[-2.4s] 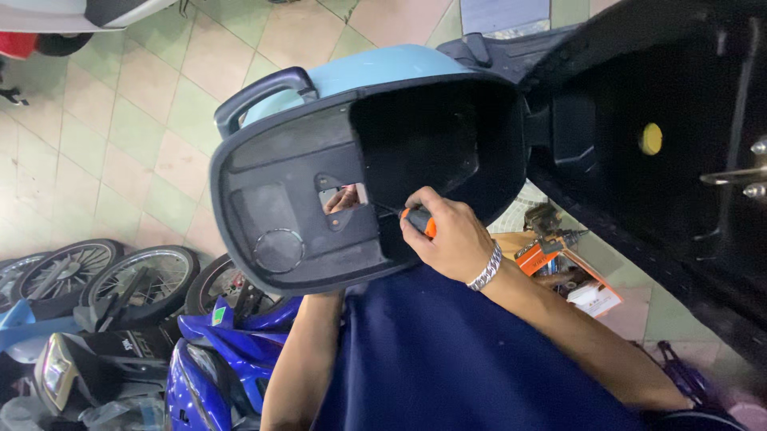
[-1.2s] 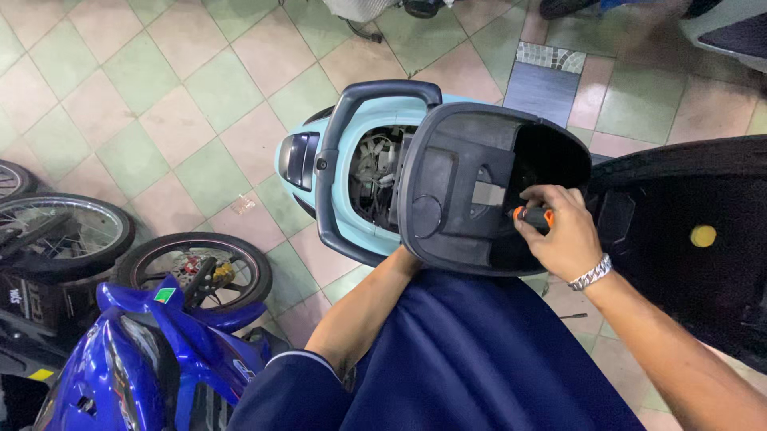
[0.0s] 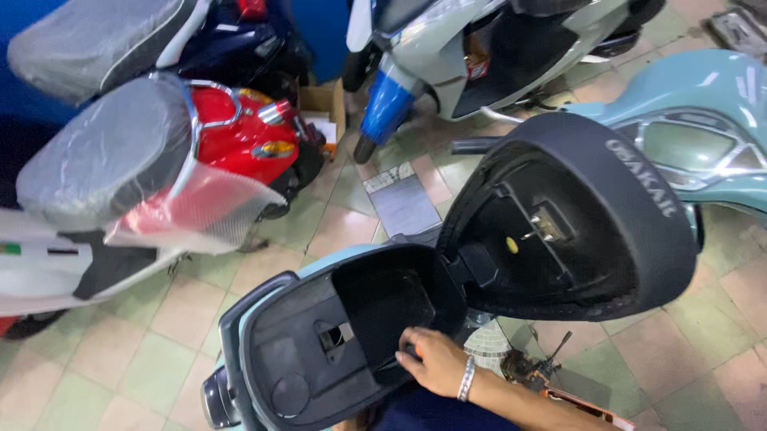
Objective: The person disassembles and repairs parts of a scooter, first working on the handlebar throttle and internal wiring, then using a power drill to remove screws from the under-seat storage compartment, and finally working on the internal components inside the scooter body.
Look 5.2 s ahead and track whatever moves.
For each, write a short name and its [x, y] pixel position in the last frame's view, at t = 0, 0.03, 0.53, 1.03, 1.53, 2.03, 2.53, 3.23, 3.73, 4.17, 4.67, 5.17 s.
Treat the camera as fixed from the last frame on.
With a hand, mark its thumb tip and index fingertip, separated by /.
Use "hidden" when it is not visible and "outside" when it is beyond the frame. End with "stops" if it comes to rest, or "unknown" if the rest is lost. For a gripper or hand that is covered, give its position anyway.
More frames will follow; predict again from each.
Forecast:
orange and black screwdriver: [410, 350] [409, 351] [397, 366] [404, 363] [425, 349] outside outside [748, 146] outside outside outside outside
left hand: [379, 341]/[381, 339] [379, 340]/[380, 338] [374, 356]/[373, 354] [378, 362]/[376, 359] [374, 370]/[369, 365] [451, 414]/[449, 401] [735, 328]/[713, 309] [745, 192]/[710, 179] outside outside outside outside
right hand: [398, 353]/[405, 346] [397, 357]/[404, 350] [391, 373]/[398, 362] [397, 363]/[403, 356] [419, 350]/[425, 346] outside [765, 313]/[750, 304] outside outside outside outside outside

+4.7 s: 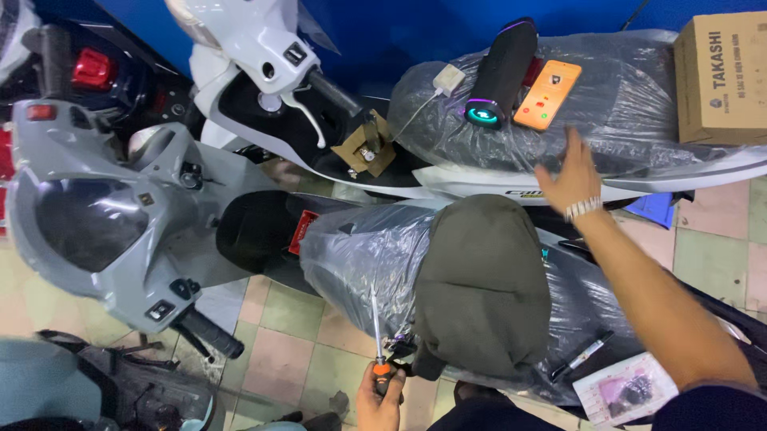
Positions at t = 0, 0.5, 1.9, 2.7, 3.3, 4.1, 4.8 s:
orange and black screwdriver: [380, 357] outside outside outside outside outside hidden
left hand: [402, 372]/[397, 370] outside outside outside outside outside outside
right hand: [537, 167]/[574, 122] outside outside outside outside outside outside

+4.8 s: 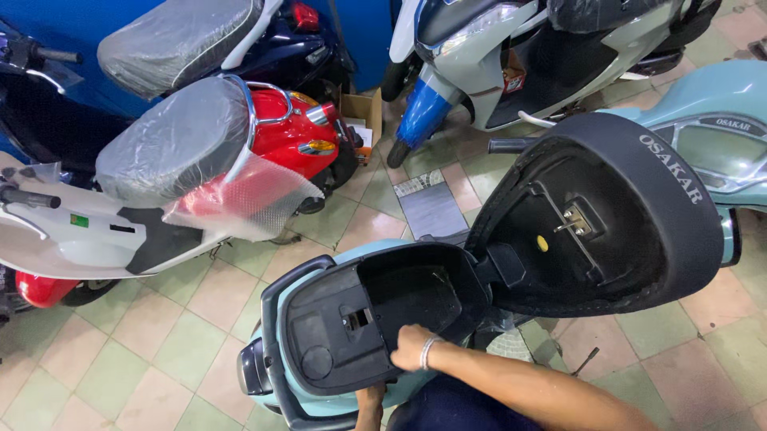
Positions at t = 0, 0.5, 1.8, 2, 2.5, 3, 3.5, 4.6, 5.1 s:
orange and black screwdriver: hidden hidden hidden hidden [404, 343] [479, 364] [470, 353] [522, 360] outside
black under-seat storage bin with hinged seat: [381, 314] [379, 311] [382, 312] [384, 313] [384, 313] [384, 311] [385, 311] [394, 283] [394, 283]
left hand: [378, 356]/[379, 355] [378, 355]/[374, 346] [379, 353]/[374, 344] [378, 354]/[373, 345] [382, 357]/[375, 348] [382, 358]/[374, 344] [389, 360]/[378, 350] [503, 372]/[487, 353] [673, 399]/[665, 386]
right hand: [399, 357]/[408, 353] [408, 372]/[396, 357] [389, 360]/[393, 339] [387, 355]/[394, 334] [396, 353]/[395, 344] [410, 377]/[406, 353] [411, 365]/[408, 357] [513, 356]/[520, 357] outside

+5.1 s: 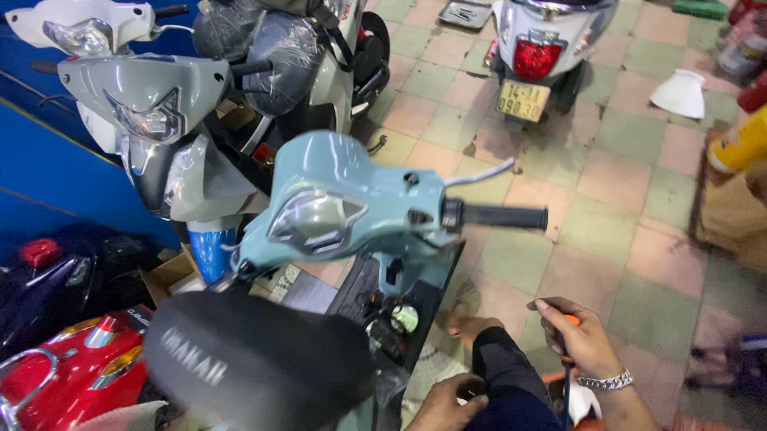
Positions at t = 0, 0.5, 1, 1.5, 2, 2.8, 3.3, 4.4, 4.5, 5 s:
orange and black screwdriver: [567, 341] [588, 125] [487, 123] [415, 21] outside [250, 13] [236, 19] [247, 62] stops
left hand: [482, 401]/[480, 385] [588, 167]/[574, 165] [491, 143]/[494, 150] [406, 34]/[404, 43] outside/[283, 4] [211, 27]/[215, 34] [197, 34]/[202, 42] [225, 66]/[231, 71] stops
right hand: [540, 309]/[530, 311] [570, 89]/[560, 100] [468, 100]/[470, 114] [417, 14]/[416, 31] outside/[321, 3] [255, 18]/[265, 22] [242, 23]/[254, 26] [254, 59]/[262, 70] [251, 54]/[258, 66] [249, 51]/[257, 59]

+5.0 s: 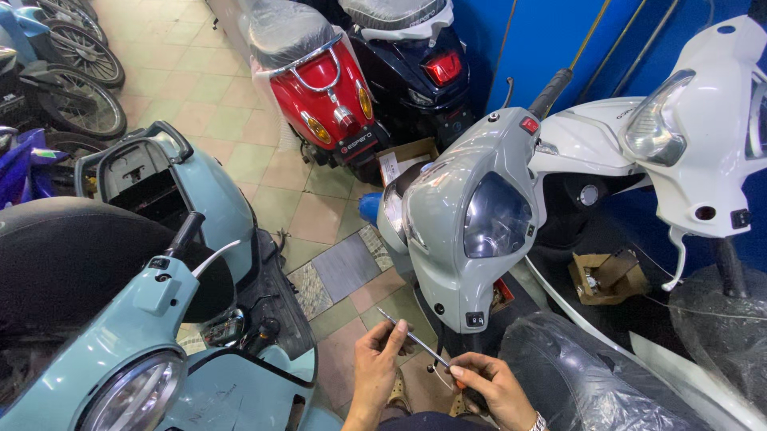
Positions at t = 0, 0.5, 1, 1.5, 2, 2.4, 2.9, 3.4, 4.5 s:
orange and black screwdriver: [436, 358] [428, 358] [428, 359] [429, 362] [430, 362] [445, 364] [433, 361] [339, 292] [206, 128]
left hand: [403, 325]/[411, 331] [395, 324]/[403, 332] [393, 325]/[401, 336] [389, 323]/[400, 330] [396, 331]/[407, 337] [423, 336]/[431, 343] [416, 334]/[424, 340] [319, 289]/[320, 280] [186, 162]/[179, 172]
right hand: [458, 369]/[451, 373] [447, 366]/[439, 372] [448, 365]/[438, 372] [447, 367]/[439, 375] [447, 368]/[438, 371] [461, 370]/[450, 374] [446, 368]/[435, 376] [348, 312]/[351, 323] [203, 137]/[201, 148]

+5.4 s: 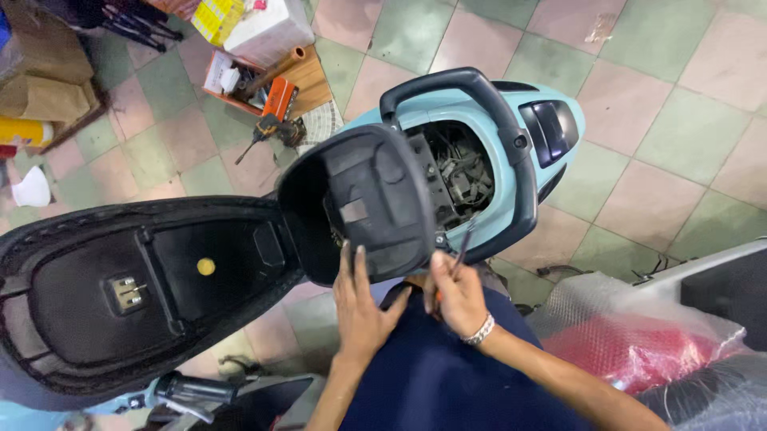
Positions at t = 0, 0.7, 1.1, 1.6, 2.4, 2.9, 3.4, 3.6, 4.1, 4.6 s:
orange and black screwdriver: [455, 266] [417, 164] [409, 145] [422, 191] [409, 190] [419, 190] [417, 214] [427, 217] [397, 280] [430, 239]
black under-seat storage bin with hinged seat: [357, 206] [353, 207] [353, 207] [353, 206] [355, 206] [361, 203] [361, 217] [338, 181] [335, 182] [333, 178]
red wire bundle: hidden [384, 170] [395, 139] hidden hidden hidden hidden hidden hidden hidden
left hand: [401, 290]/[356, 250] [395, 279]/[386, 269] [395, 281]/[388, 271] [395, 278]/[388, 267] [395, 279]/[390, 269] [403, 275]/[397, 263] [476, 124]/[472, 125] [444, 156]/[446, 137] [431, 167]/[428, 162] [432, 158]/[432, 149]
right hand: [443, 253]/[429, 280] [410, 170]/[402, 158] [401, 151]/[399, 158] [411, 204]/[418, 207] [400, 200]/[407, 206] [403, 198]/[403, 209] [403, 215]/[388, 220] [404, 227]/[394, 227] [393, 232]/[390, 232] [419, 236]/[409, 250]

